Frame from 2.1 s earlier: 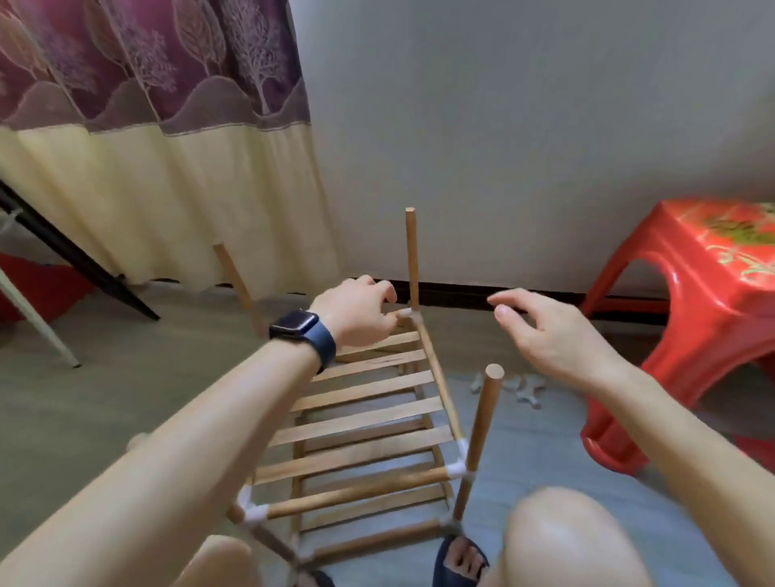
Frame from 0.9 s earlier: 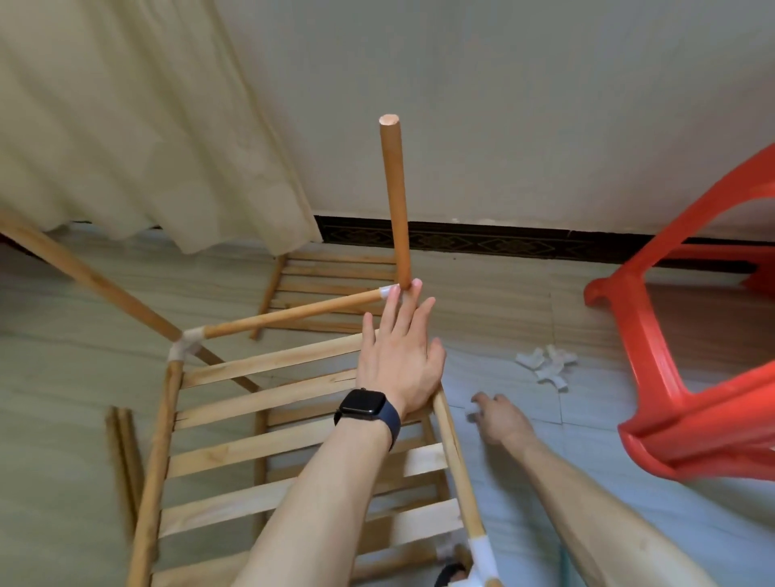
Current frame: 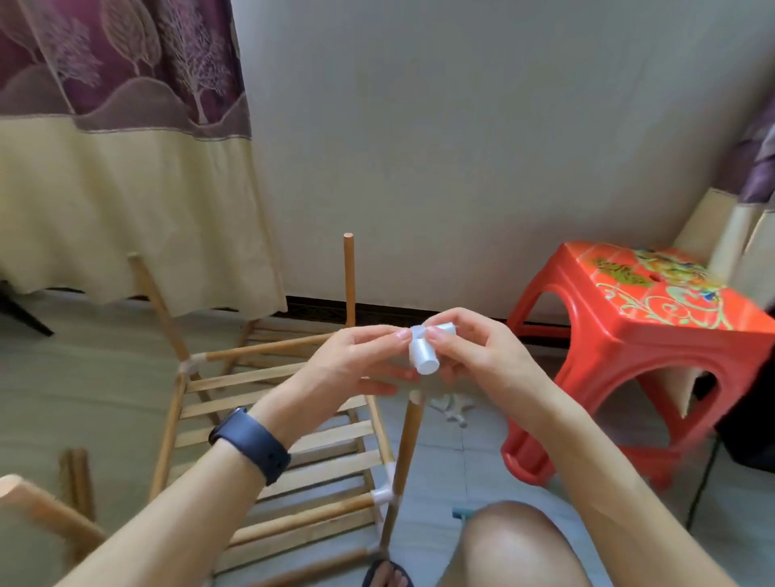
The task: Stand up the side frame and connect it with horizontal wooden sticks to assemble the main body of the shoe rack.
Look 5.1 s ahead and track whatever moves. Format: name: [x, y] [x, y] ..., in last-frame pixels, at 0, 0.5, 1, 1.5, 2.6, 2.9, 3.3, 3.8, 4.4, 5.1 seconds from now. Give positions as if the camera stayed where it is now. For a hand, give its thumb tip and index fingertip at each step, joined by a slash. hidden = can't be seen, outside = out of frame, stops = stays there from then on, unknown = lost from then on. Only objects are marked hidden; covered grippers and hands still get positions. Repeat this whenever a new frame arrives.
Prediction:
wooden slatted shoe rack frame: [281, 426] [281, 426] [281, 426] [281, 426] [255, 437] [256, 419] [246, 409] [200, 424] [189, 426] [198, 436]
white plastic corner connector: [426, 346] [428, 370] [410, 378] [403, 394] [200, 493] [49, 482] outside outside outside outside
left hand: [415, 333]/[431, 337] [430, 406]/[413, 389] [423, 413]/[398, 370] [400, 428]/[388, 400] [30, 347]/[60, 339] outside outside/[11, 458] outside [267, 403]/[266, 373] [350, 379]/[329, 350]
right hand: [424, 330]/[418, 336] [424, 351]/[406, 343] [414, 377]/[408, 360] [413, 369]/[399, 367] [213, 520]/[180, 553] [89, 516]/[103, 515] [194, 505]/[235, 457] [154, 536]/[155, 502] [345, 454]/[338, 453] [429, 432]/[436, 407]

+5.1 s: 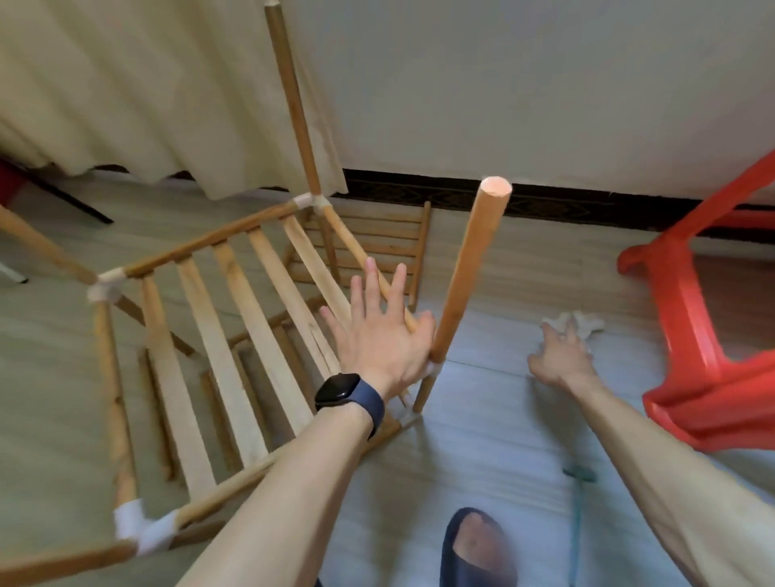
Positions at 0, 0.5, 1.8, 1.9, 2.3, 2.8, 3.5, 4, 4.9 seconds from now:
wooden slatted shoe rack frame: [248, 339] [248, 339] [248, 339] [248, 339] [248, 339] [248, 339] [248, 339] [191, 389] [251, 329]
white plastic corner connector: [557, 324] [502, 347] [38, 502] [13, 444] [92, 425] [74, 473] [135, 505] outside outside
left hand: [431, 307]/[398, 260] [416, 304]/[389, 260] [1, 447]/[141, 280] [2, 415]/[130, 273] [77, 343]/[170, 346] [90, 395]/[163, 393] [105, 507]/[182, 451] outside outside
right hand: [532, 359]/[544, 325] [509, 363]/[506, 349] [119, 325]/[146, 376] [122, 321]/[137, 363] [190, 289]/[184, 338] [189, 312]/[179, 356] [242, 378]/[225, 453] [164, 569]/[189, 462] [151, 514]/[201, 483]

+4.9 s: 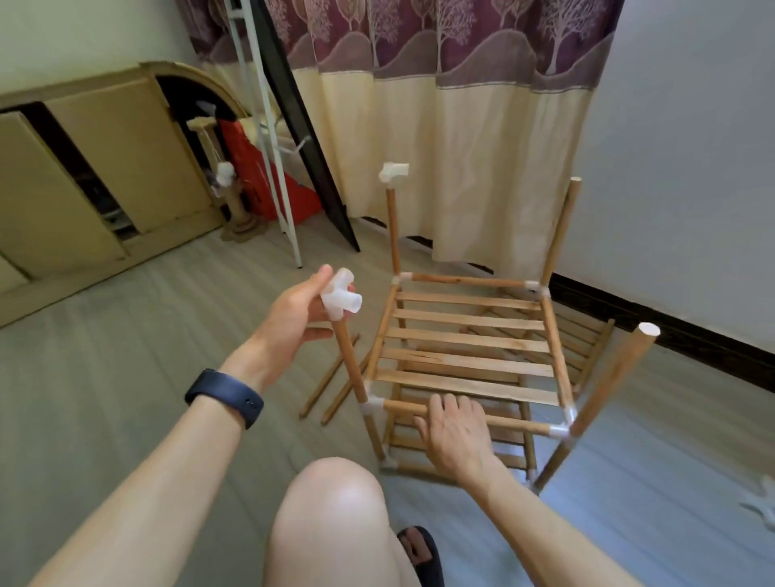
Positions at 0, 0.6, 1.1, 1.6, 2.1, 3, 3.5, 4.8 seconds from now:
white plastic corner connector: hidden hidden hidden [766, 487] [733, 490] [729, 285] [677, 284] [651, 313]
left hand: [332, 268]/[356, 290] [322, 269]/[349, 290] [527, 353]/[517, 317] [583, 363]/[558, 328] [583, 365]/[559, 327] [617, 256]/[629, 268] [654, 255]/[654, 271] [631, 304]/[617, 317]
right hand: [416, 415]/[433, 418] [420, 408]/[428, 405] [593, 460]/[576, 451] [716, 540]/[731, 517] [713, 508]/[728, 489] [735, 255]/[682, 280] [688, 256]/[654, 279] [658, 290]/[632, 332]

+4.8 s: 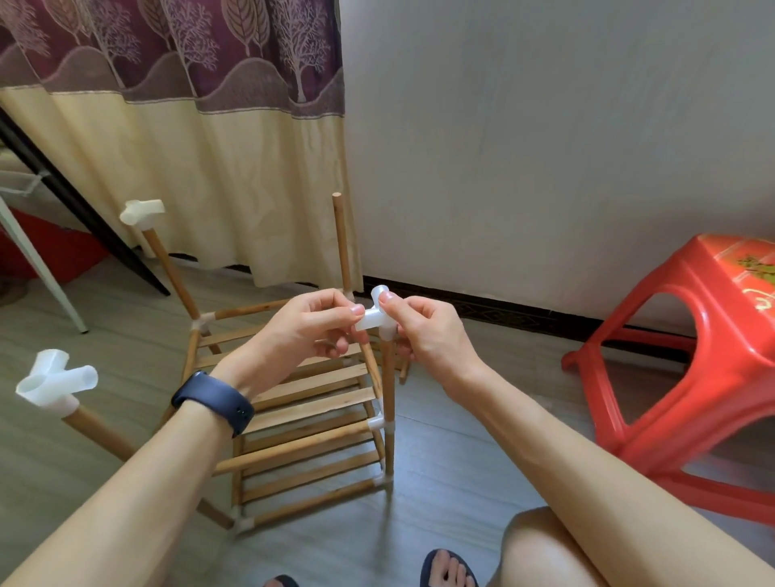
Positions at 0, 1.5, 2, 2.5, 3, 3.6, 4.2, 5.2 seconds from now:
wooden slatted shoe rack frame: [291, 381] [280, 373] [258, 379] [252, 388] stops
white plastic corner connector: [142, 214] [278, 188] [280, 193] [305, 196] stops
white plastic corner connector: [56, 382] [58, 239] [54, 226] [92, 218] stops
white plastic corner connector: [378, 313] [77, 401] outside outside stops
white plastic corner connector: [537, 397] [537, 397] [537, 397] [537, 397] [537, 397] [534, 396] [430, 400] [301, 314]
left hand: [365, 308]/[362, 321] [110, 447]/[91, 460] [212, 447]/[208, 418] [261, 425]/[251, 397] [400, 384]/[387, 343] [425, 352]/[403, 328] [401, 408]/[390, 384] [280, 312]/[293, 297]
right hand: [384, 291]/[382, 329] [270, 454]/[289, 401] [272, 465]/[250, 425] [312, 450]/[293, 438] [494, 417]/[493, 398] [520, 408]/[532, 399] [435, 389]/[434, 394] [308, 281]/[307, 292]

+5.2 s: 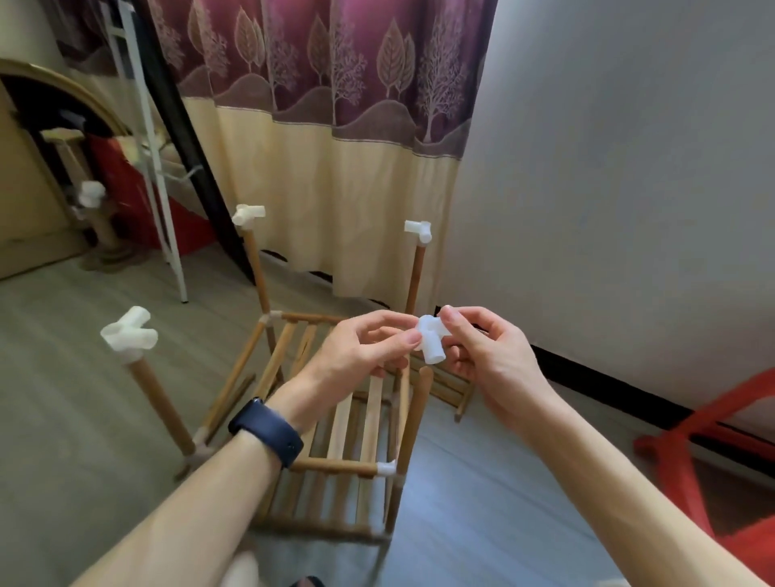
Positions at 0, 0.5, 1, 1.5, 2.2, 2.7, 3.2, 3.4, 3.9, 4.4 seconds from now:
white plastic corner connector: [432, 336] [427, 344] [424, 357] [417, 361] [418, 359] [404, 363] [405, 364] [407, 366] [412, 362] [422, 355]
left hand: [419, 331]/[423, 320] [427, 367]/[424, 351] [407, 352]/[412, 331] [408, 376]/[405, 355] [378, 321]/[391, 342] [365, 435]/[358, 402] [366, 436]/[358, 397] [364, 438]/[360, 398] [370, 433]/[362, 401] [372, 432]/[361, 398]
right hand: [443, 309]/[434, 318] [446, 317]/[433, 315] [443, 332]/[425, 330] [419, 354]/[413, 344] [417, 337]/[398, 394] [405, 352]/[398, 386] [400, 353]/[403, 392] [403, 355]/[406, 394] [411, 348]/[407, 396] [414, 347]/[413, 397]

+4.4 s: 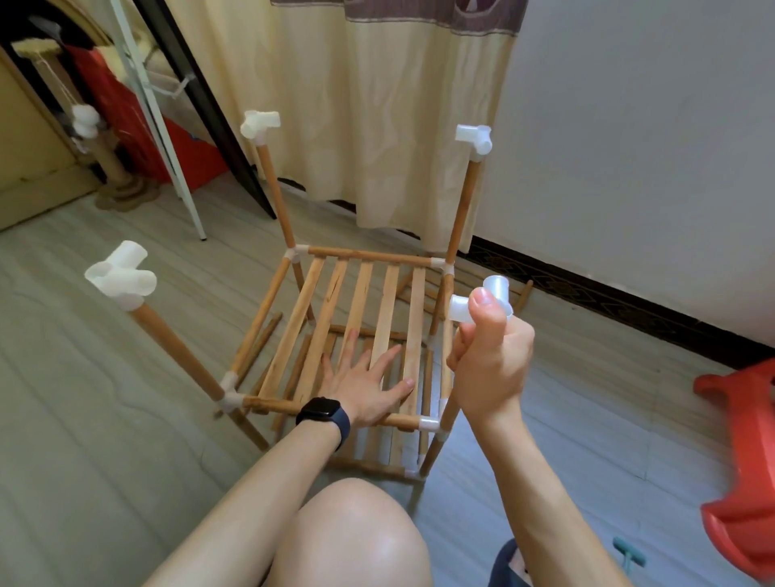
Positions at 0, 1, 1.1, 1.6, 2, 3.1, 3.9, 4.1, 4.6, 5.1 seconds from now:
white plastic corner connector: [121, 275] [121, 275] [121, 275] [121, 275] [121, 275] [121, 275] [121, 275] [220, 270] [221, 281] [369, 363]
white plastic corner connector: [483, 301] [565, 297] [569, 300] [565, 306] stops
round wooden stick: hidden [244, 366] [244, 366] [244, 366] [244, 366] [185, 301] [410, 259] [446, 263] [441, 271] [516, 184]
left hand: [411, 378]/[396, 340] [455, 375]/[439, 335] [455, 374]/[440, 334] [286, 444]/[291, 413] [251, 432]/[243, 404] [184, 381]/[184, 365] [208, 227]/[224, 216] [213, 231]/[239, 239] [208, 240]/[234, 248] [291, 242]/[351, 287]
right hand: [475, 293]/[472, 356] [571, 278]/[549, 345] [577, 293]/[543, 340] [339, 396]/[345, 368] [302, 366]/[309, 331] [296, 357]/[321, 333] [398, 241]/[371, 256] [425, 243]/[397, 258] [430, 246]/[400, 268] [473, 192]/[460, 221]

